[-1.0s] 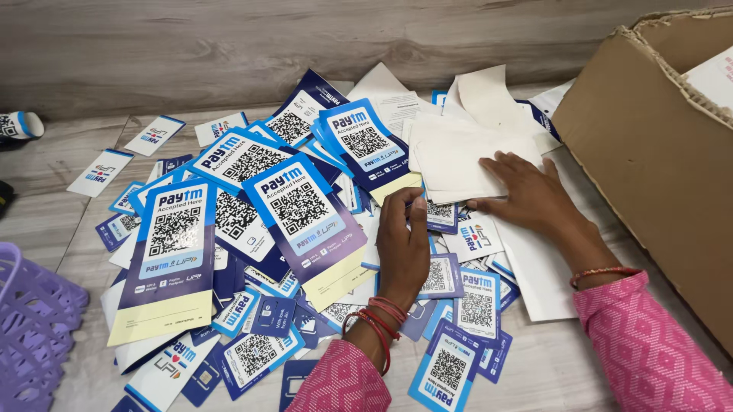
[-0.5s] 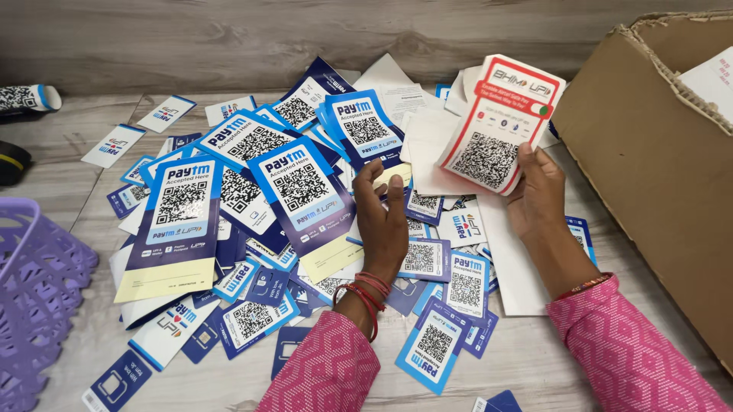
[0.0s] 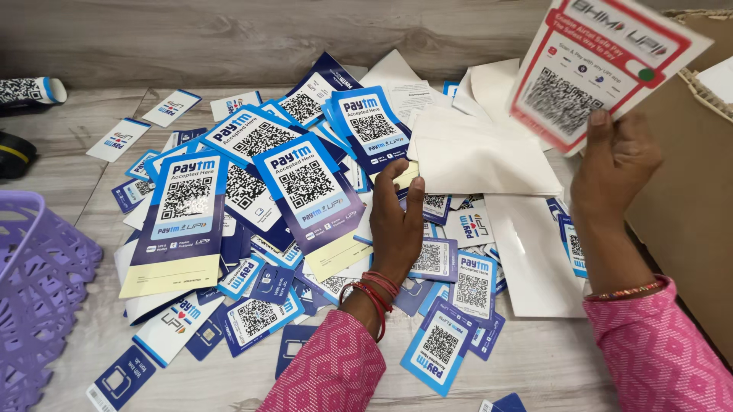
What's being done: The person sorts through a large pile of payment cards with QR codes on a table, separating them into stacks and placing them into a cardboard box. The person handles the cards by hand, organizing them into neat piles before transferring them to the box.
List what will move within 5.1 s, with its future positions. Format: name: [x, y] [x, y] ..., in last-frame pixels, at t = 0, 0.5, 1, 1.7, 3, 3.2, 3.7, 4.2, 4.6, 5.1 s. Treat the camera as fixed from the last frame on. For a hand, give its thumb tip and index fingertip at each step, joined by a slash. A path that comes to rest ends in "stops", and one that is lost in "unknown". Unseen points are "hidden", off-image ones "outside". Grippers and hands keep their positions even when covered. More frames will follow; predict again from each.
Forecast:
stack of red Airtel QR cards: [481, 154] [481, 154] [486, 154] [492, 132] [501, 189] [503, 189] [514, 197] [512, 185] [516, 168] [593, 61]
left hand: [417, 180]/[403, 163] [416, 180]/[404, 164] [416, 178]/[405, 165] [416, 178]/[405, 165] [468, 221]/[463, 192] [464, 218]/[458, 193] [473, 229]/[474, 203] [459, 211]/[457, 201] [464, 215]/[456, 211] [441, 193]/[432, 198]
right hand: [584, 113]/[578, 112] [466, 203]/[475, 167] [490, 171]/[489, 167] [535, 146]/[535, 152] [496, 179]/[531, 93] [514, 170]/[541, 122] [539, 173]/[557, 151] [551, 148]/[570, 127] [577, 128]/[599, 121] [633, 105]/[663, 81]

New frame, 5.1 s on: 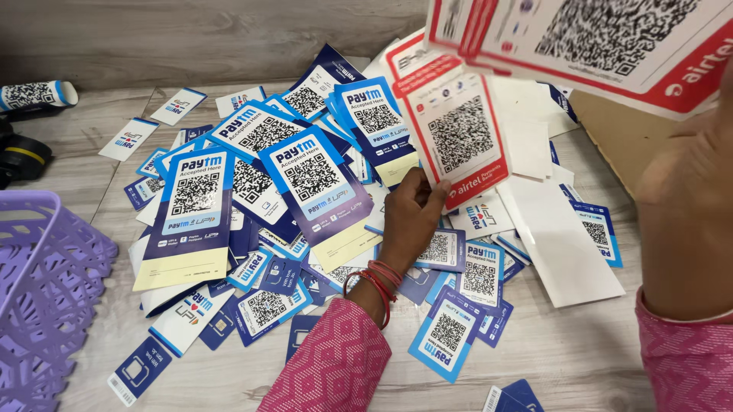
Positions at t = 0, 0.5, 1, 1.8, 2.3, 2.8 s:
stack of red Airtel QR cards: [596, 40] [480, 120] [416, 137] [412, 156] [414, 165] [399, 155]
red Airtel QR card: [451, 120] [414, 157] hidden hidden hidden hidden
small bunch of red QR cards: hidden hidden [496, 140] [496, 140] [496, 140] [510, 85]
left hand: [446, 183]/[438, 189] [439, 178]/[429, 160] [396, 163]/[426, 161] [412, 174]/[392, 149] [382, 164]/[391, 152] [368, 163]/[381, 150]
right hand: [640, 84]/[671, 58] [491, 158]/[536, 90] [461, 172]/[472, 146] [478, 162]/[478, 140] [489, 186]/[506, 145] [544, 136]/[540, 134]

